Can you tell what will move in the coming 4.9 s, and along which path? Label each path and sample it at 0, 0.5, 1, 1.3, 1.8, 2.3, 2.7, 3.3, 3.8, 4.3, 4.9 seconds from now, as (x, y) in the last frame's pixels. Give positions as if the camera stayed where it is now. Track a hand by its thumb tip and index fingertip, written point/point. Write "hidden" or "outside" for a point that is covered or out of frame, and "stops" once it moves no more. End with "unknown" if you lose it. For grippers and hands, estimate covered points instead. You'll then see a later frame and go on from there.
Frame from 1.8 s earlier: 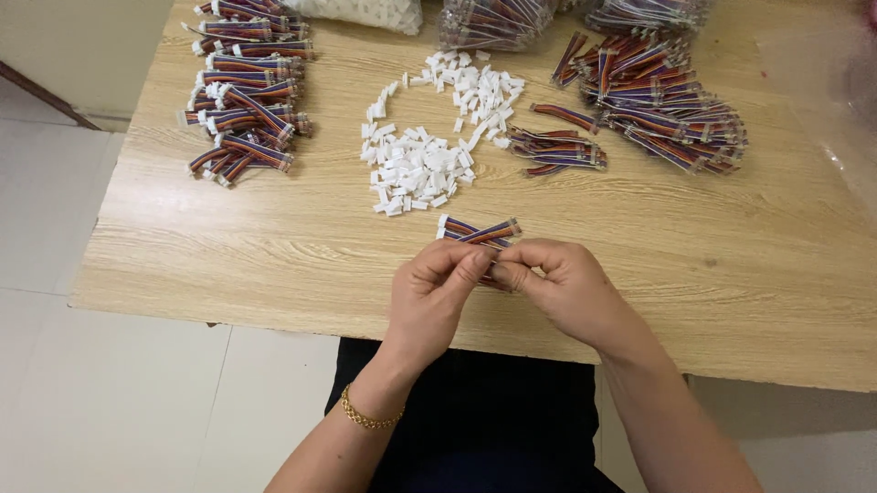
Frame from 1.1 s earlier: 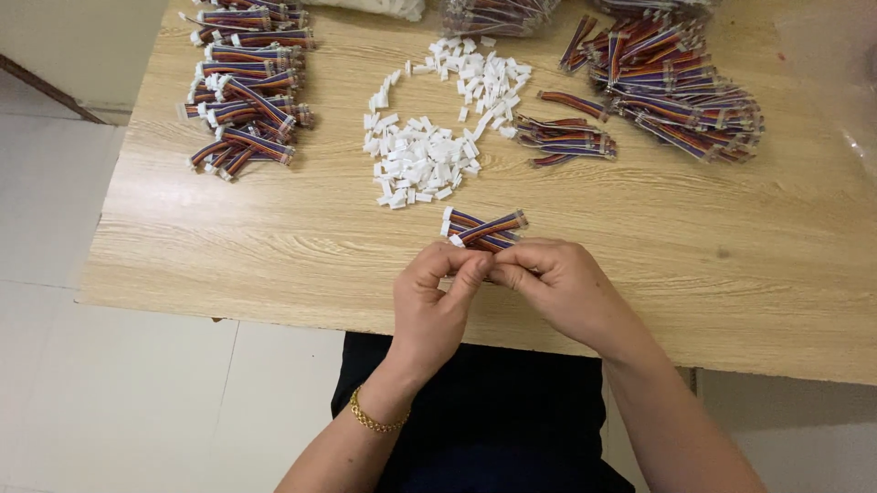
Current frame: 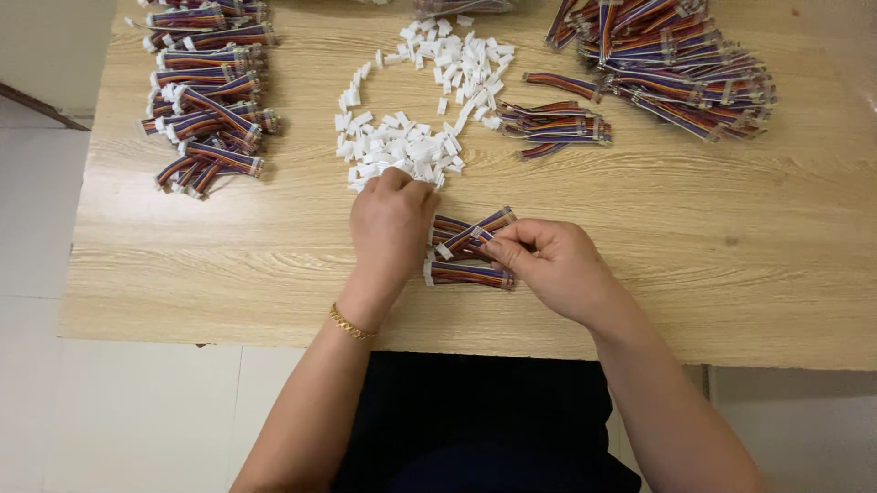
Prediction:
multicolored ribbon cable: (493, 242) (483, 268) (472, 288) (474, 288) (479, 286) (483, 282) stops
small white plastic connector: hidden (453, 254) (452, 273) (453, 279) (458, 279) stops
left hand: (433, 195)/(426, 194) (445, 252)/(456, 237) (440, 265)/(454, 254) (441, 271)/(458, 258) (444, 272)/(461, 258) (452, 270)/(463, 255) (455, 268)/(465, 254) (461, 273)/(466, 256) stops
right hand: (490, 245)/(487, 255) (485, 273)/(484, 285) (477, 298)/(479, 309) (479, 299)/(480, 312) (480, 299)/(485, 312) (488, 293)/(492, 306) (488, 293)/(491, 303) (488, 287)/(490, 291) stops

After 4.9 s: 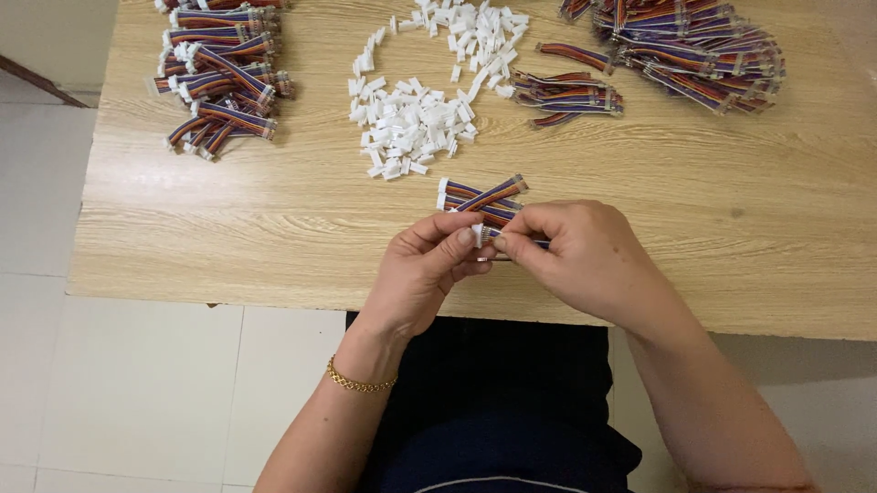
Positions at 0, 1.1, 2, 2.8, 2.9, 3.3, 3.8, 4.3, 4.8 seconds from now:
multicolored ribbon cable: (504, 237) (495, 231) (498, 233) (500, 229) (500, 228) (492, 228) stops
right hand: (508, 245)/(510, 250) (500, 234)/(508, 242) (503, 233)/(509, 239) (502, 232)/(510, 237) (503, 232)/(512, 238) (497, 233)/(501, 238) (496, 235)/(502, 240) (494, 229)/(509, 241) (497, 227)/(509, 238)

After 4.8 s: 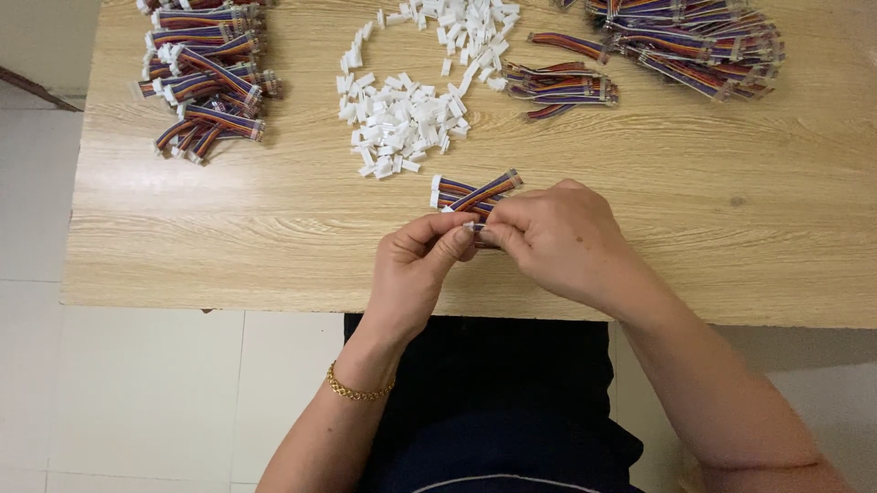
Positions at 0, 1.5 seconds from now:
multicolored ribbon cable: (484, 229) (504, 201)
small white plastic connector: (469, 226) (452, 178)
left hand: (466, 229)/(471, 217) (470, 207)/(476, 204)
right hand: (492, 228)/(505, 238) (512, 214)/(514, 231)

